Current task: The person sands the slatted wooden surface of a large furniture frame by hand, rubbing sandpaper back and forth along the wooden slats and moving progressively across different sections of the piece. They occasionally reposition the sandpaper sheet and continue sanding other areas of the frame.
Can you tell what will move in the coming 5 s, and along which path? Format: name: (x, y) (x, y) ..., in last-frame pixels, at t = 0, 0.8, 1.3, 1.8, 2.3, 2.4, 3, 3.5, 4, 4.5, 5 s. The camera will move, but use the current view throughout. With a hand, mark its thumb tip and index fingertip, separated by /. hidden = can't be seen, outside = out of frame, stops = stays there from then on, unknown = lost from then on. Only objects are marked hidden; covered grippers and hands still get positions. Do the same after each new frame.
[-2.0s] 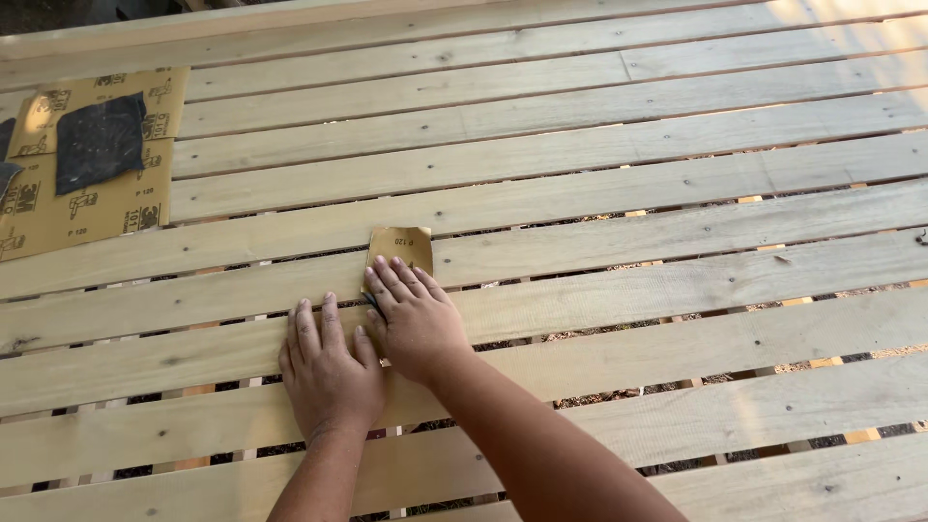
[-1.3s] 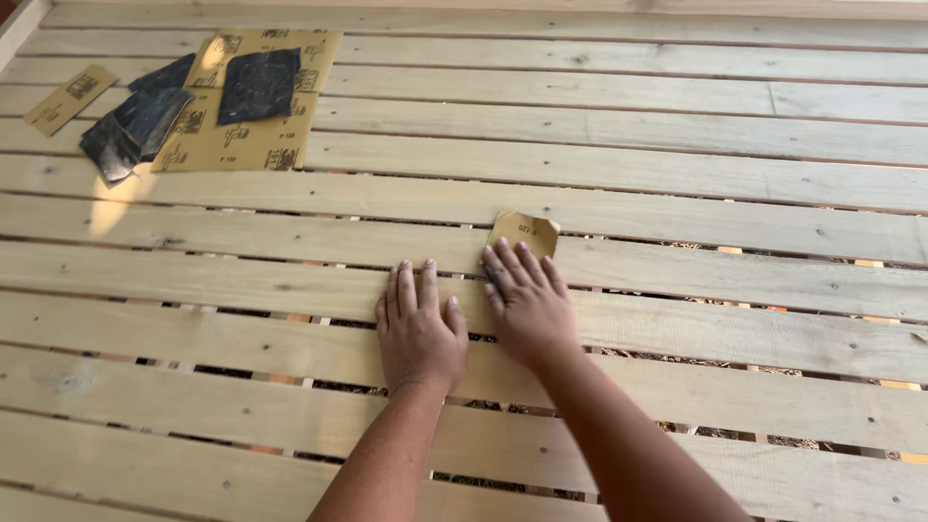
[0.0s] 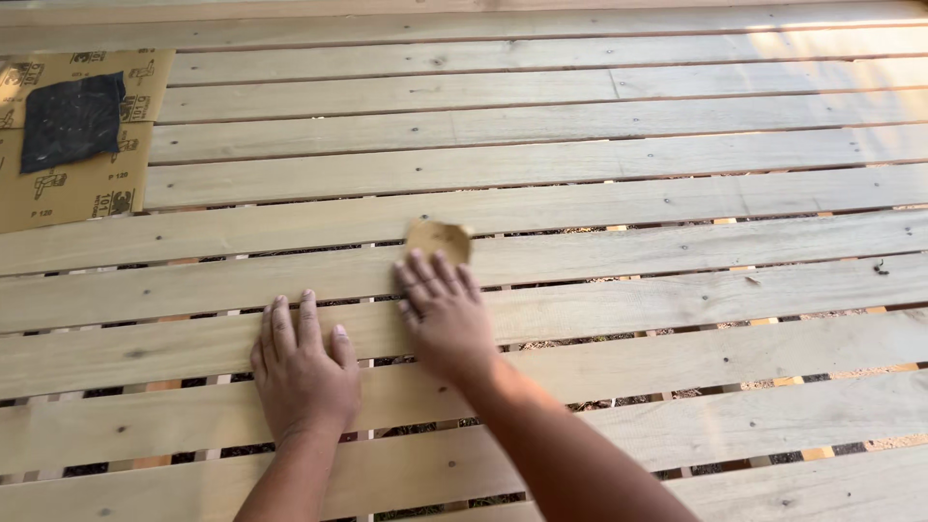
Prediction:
small tan sandpaper piece: (436, 255) (455, 300) (447, 301) (729, 287) (592, 290) (699, 288) (595, 308) (524, 344) (465, 368) (437, 404) (715, 237)
right hand: (411, 297)/(412, 255) (437, 353)/(431, 311) (416, 362)/(418, 311) (664, 285)/(689, 250) (560, 326)/(562, 281) (655, 304)/(666, 264) (554, 348)/(559, 299) (493, 398)/(489, 343) (443, 417)/(431, 361) (414, 457)/(400, 398) (650, 233)/(662, 201)

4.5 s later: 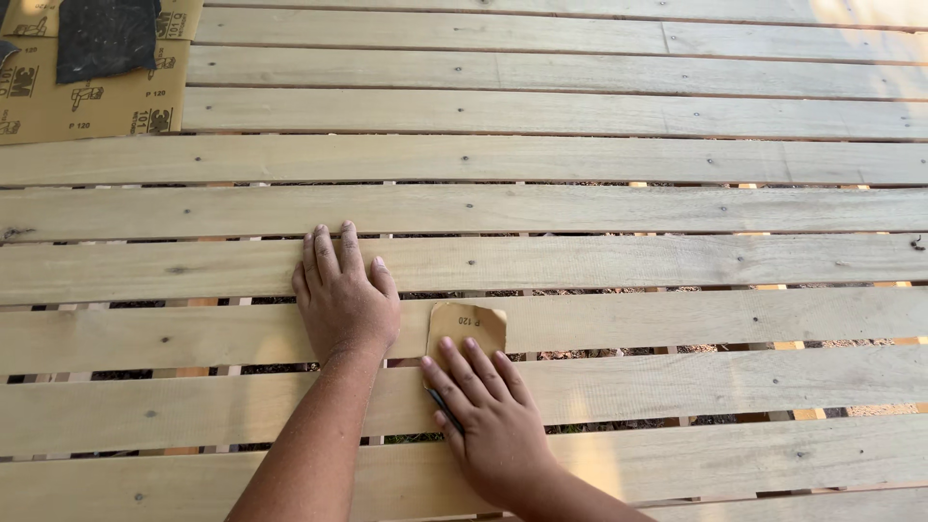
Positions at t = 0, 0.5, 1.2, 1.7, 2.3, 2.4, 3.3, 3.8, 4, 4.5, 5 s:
small tan sandpaper piece: (464, 342) (750, 203) (775, 259) (534, 320) (508, 345) (529, 337) (597, 319) (600, 331) (634, 245) (627, 294) (619, 325)
left hand: (374, 261)/(342, 224) (368, 261)/(337, 224) (365, 259)/(333, 220) (477, 352)/(495, 293) (563, 352)/(573, 313) (589, 347)/(598, 301) (655, 318)/(657, 280) (657, 320)/(662, 282) (692, 242)/(691, 209) (686, 296)/(691, 265) (679, 330)/(687, 296)
right hand: (440, 390)/(429, 334) (684, 196)/(699, 165) (709, 259)/(725, 221) (533, 373)/(519, 341) (707, 363)/(738, 318) (713, 337)/(747, 290) (682, 314)/(724, 272) stops

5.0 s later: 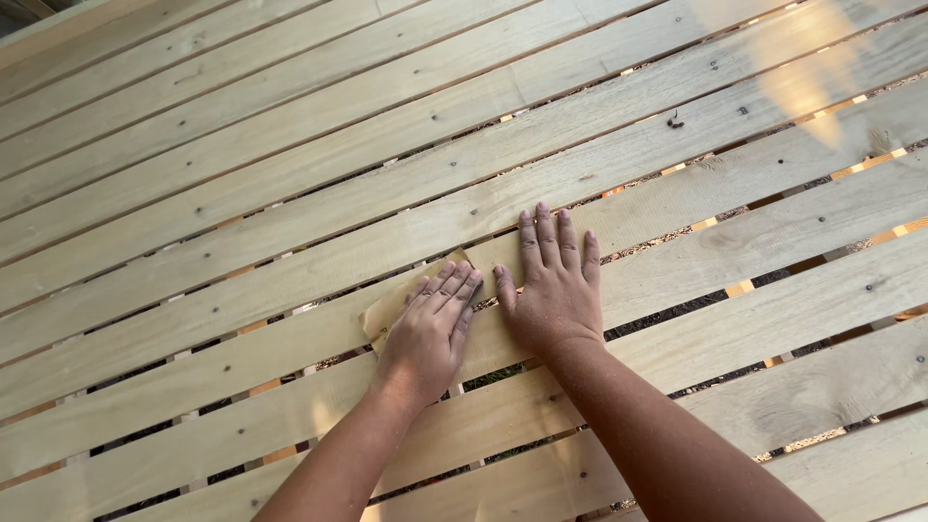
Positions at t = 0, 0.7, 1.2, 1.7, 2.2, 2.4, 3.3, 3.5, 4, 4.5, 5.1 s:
small tan sandpaper piece: (410, 306) (346, 250) (256, 294) (483, 211) (266, 340) (433, 273) (460, 263) (548, 227) (240, 354) (552, 229) (308, 324)
left hand: (474, 290)/(482, 251) (399, 250)/(416, 217) (308, 313)/(333, 283) (535, 244)/(559, 218) (308, 370)/(338, 345) (475, 311)/(502, 292) (503, 301)/(533, 282) (594, 268)/(626, 248) (284, 378)/(315, 355) (598, 265)/(627, 248) (345, 356)/(375, 333)
right hand: (501, 267)/(530, 208) (527, 257)/(563, 204) (535, 309)/(587, 263) (541, 319)/(584, 274) (534, 349)/(568, 300) (527, 350)/(563, 299) (521, 354)/(559, 303) (519, 356)/(557, 303) (527, 349)/(563, 299) (520, 357)/(560, 303) (528, 352)/(563, 302)

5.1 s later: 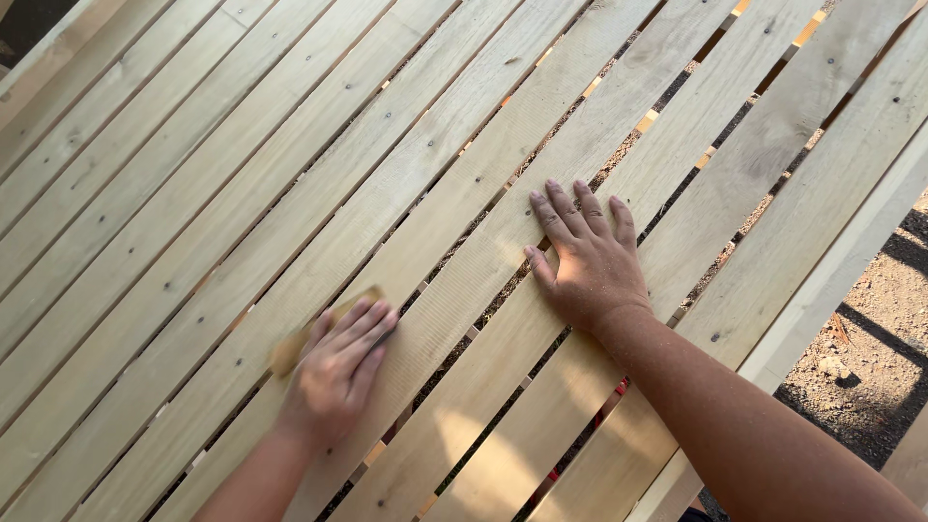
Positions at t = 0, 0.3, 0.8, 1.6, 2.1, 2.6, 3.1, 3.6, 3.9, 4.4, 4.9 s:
small tan sandpaper piece: (326, 338) (465, 133) (215, 427) (395, 325) (444, 286) (533, 252) (394, 502) (598, 217) (579, 245) (424, 456) (656, 159)
left hand: (377, 348)/(392, 314) (519, 132)/(526, 104) (270, 395)/(276, 356) (438, 348)/(453, 317) (493, 306)/(509, 277) (588, 262)/(603, 236) (439, 516)/(447, 453) (651, 199)/(670, 154) (621, 234)/(638, 187) (465, 441)/(482, 393) (668, 185)/(683, 129)
right hand: (533, 249)/(538, 191) (530, 254)/(535, 194) (533, 248)/(539, 189) (558, 242)/(582, 175) (687, 289)/(706, 228) (682, 287)/(711, 229) (679, 273)/(714, 217) (678, 286)/(704, 236) stops

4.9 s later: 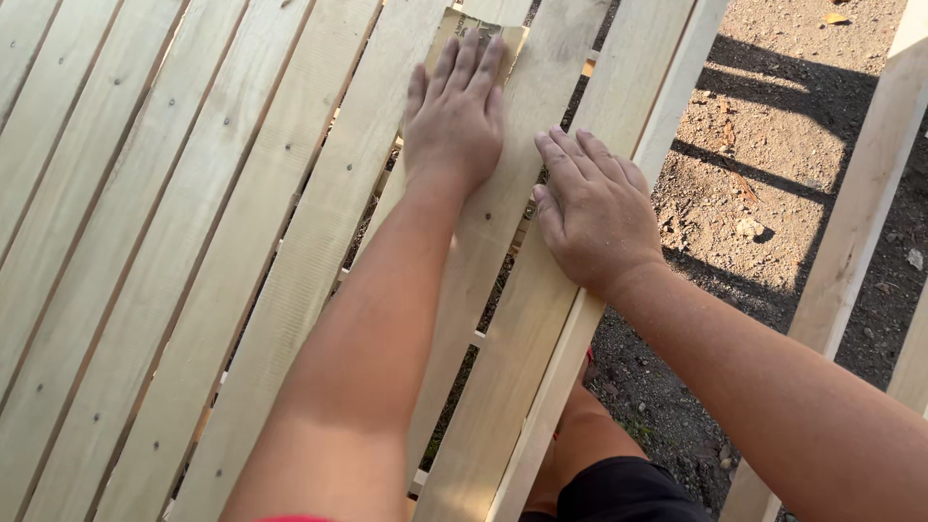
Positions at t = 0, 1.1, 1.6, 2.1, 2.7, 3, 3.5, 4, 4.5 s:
small tan sandpaper piece: (470, 67) (494, 120) (439, 264) (404, 419) (532, 139) (532, 139) (544, 123) (394, 423) (427, 438)
left hand: (499, 91)/(497, 26) (537, 140)/(537, 76) (466, 296)/(465, 235) (434, 425)/(432, 369) (533, 215)/(532, 146) (501, 273)/(487, 203) (543, 156)/(505, 114) (369, 390)/(374, 367) (464, 459)/(471, 408)
right hand: (540, 195)/(546, 134) (539, 191)/(542, 128) (548, 174)/(552, 101) (565, 171)/(583, 100) (566, 156)/(584, 78) (561, 149)/(586, 68) (563, 150)/(591, 65) (566, 156)/(588, 77) (576, 154)/(596, 79)

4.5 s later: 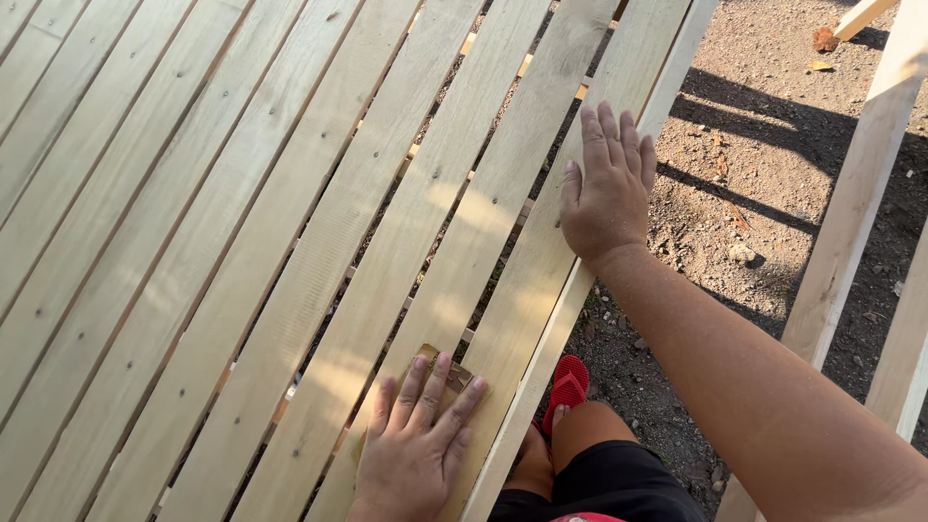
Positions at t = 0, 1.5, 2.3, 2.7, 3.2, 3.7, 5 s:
small tan sandpaper piece: (428, 406) (602, 63) (473, 256) (585, 21) (483, 235) (577, 35) (582, 12)
left hand: (460, 438)/(469, 389) (631, 67)/(610, 21) (488, 263)/(457, 212) outside (503, 236)/(479, 180) (615, 10)/outside outside
right hand: (573, 162)/(591, 98) (694, 2)/outside (670, 11)/(701, 8) outside (666, 6)/(711, 6) (658, 9)/(718, 6) outside/(687, 4)

